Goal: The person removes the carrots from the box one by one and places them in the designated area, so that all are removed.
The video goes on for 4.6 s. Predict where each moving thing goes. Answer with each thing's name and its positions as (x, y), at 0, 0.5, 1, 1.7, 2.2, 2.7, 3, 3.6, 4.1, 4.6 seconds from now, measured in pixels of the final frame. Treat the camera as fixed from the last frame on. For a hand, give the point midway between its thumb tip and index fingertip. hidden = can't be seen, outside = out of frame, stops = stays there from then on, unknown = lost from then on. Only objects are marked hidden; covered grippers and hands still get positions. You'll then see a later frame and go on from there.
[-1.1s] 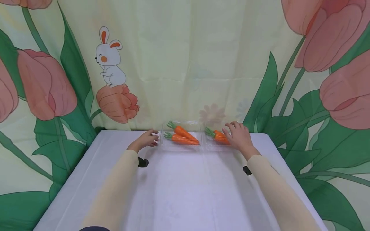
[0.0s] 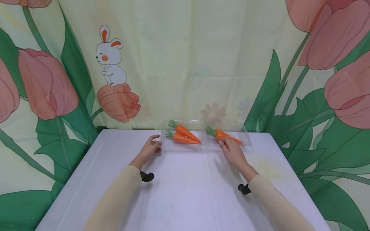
clear plastic clamshell box: (183, 135) (183, 136) (180, 141) (181, 149) (184, 158) (187, 164) (188, 167) (190, 172) stops
orange toy carrot with green top: (184, 132) (183, 132) (182, 137) (182, 146) (185, 155) (189, 160) (190, 162) (192, 168) stops
orange toy carrot with green top: (183, 139) (183, 140) (181, 145) (181, 154) (184, 164) (187, 170) (189, 173) (191, 179) stops
left hand: (161, 140) (161, 143) (158, 148) (157, 155) (158, 166) (161, 172) (163, 176) (164, 184) (163, 189) (164, 191)
right hand: (222, 142) (215, 151) (211, 151) (210, 161) (212, 171) (218, 177) (219, 182) (220, 191) (221, 195) (220, 196)

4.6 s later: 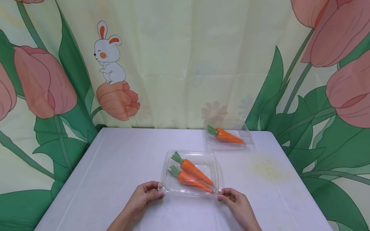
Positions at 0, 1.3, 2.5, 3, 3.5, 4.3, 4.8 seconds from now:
left hand: (165, 190) (165, 164) (164, 161) (164, 164) (161, 165) stops
right hand: (221, 195) (221, 194) (220, 149) (218, 140) (215, 145) (214, 150) (212, 152)

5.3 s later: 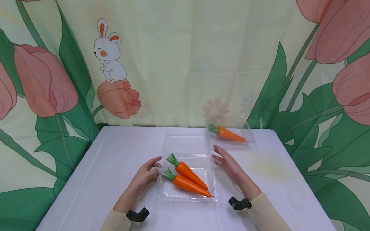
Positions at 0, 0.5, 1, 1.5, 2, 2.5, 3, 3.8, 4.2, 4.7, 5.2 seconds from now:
orange toy carrot with green top: (187, 172) (187, 172) (187, 172) (188, 172) (187, 172) (188, 173) (187, 171) (193, 162) (198, 160) (207, 161) (219, 165)
right hand: (218, 148) (208, 151) (195, 166) (184, 177) (187, 177) (188, 174) (188, 173) (196, 160) (202, 156) (212, 154) (222, 160)

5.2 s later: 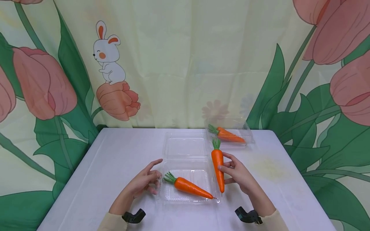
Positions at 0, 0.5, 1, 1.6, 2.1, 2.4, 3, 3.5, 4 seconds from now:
orange toy carrot with green top: (219, 166) (226, 174) (228, 176) stops
right hand: (222, 161) (230, 169) (231, 172) (232, 171) (233, 168) (234, 165) (225, 164) (209, 170) (194, 179)

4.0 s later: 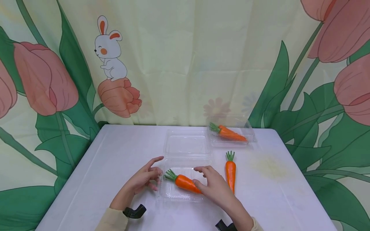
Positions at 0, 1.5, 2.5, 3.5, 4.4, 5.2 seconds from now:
orange toy carrot with green top: (189, 184) (189, 183) (190, 177) (199, 172) (217, 173) (240, 178)
right hand: (195, 177) (190, 184) (190, 176) (202, 165) (219, 166) (244, 171)

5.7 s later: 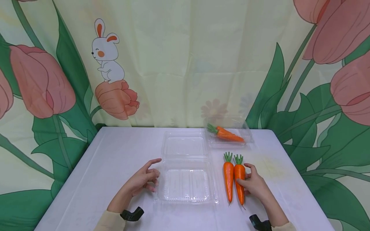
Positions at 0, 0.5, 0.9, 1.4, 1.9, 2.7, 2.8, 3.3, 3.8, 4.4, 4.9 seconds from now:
clear plastic clamshell box: (186, 173) (186, 173) (185, 174) (178, 173) (175, 174) (175, 174) (175, 174) (173, 173) (161, 172) (150, 171) (140, 169)
closed clear plastic box with carrots: (229, 133) (229, 133) (229, 133) (229, 133) (229, 133) (229, 133) (229, 133) (227, 134) (221, 135) (212, 136) (202, 138)
left hand: (162, 168) (161, 168) (160, 168) (152, 168) (152, 165) (206, 172) (208, 172) (204, 172) (192, 170) (178, 168) (166, 166)
right hand: (244, 174) (244, 171) (244, 171) (247, 169) (250, 168) (252, 147) (249, 144) (244, 140) (239, 141) (229, 143) (218, 147)

